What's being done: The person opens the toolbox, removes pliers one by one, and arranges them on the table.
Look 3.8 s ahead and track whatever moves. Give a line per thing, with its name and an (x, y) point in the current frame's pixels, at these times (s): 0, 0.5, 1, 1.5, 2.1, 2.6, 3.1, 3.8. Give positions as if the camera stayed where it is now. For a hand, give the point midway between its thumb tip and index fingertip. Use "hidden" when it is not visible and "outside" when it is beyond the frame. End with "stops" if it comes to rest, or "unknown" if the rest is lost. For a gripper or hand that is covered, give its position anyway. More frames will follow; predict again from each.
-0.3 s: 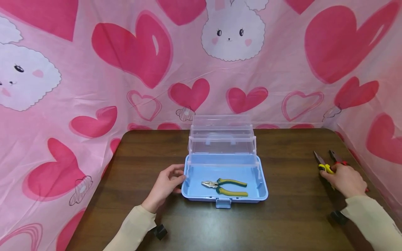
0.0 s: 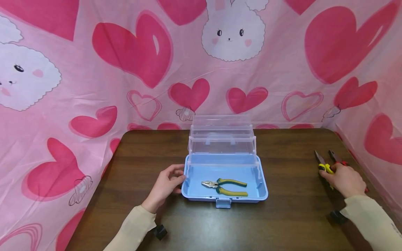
right hand: (331, 172) (331, 174) (329, 170) (316, 167) (288, 164) (263, 168) (238, 181) (226, 190)

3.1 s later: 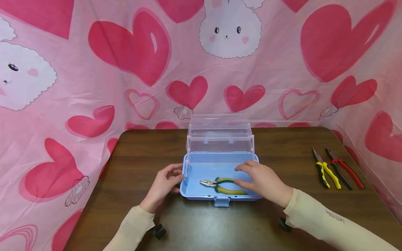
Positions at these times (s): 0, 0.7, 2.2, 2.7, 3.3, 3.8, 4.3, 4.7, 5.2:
green and yellow combination pliers: (222, 185) (221, 185) (221, 184) (226, 183) (242, 177) (271, 168) (294, 168) (302, 167) (301, 165)
right hand: (237, 180) (224, 189) (223, 189) (228, 188) (246, 182) (273, 171) (298, 170) (308, 173) (307, 173)

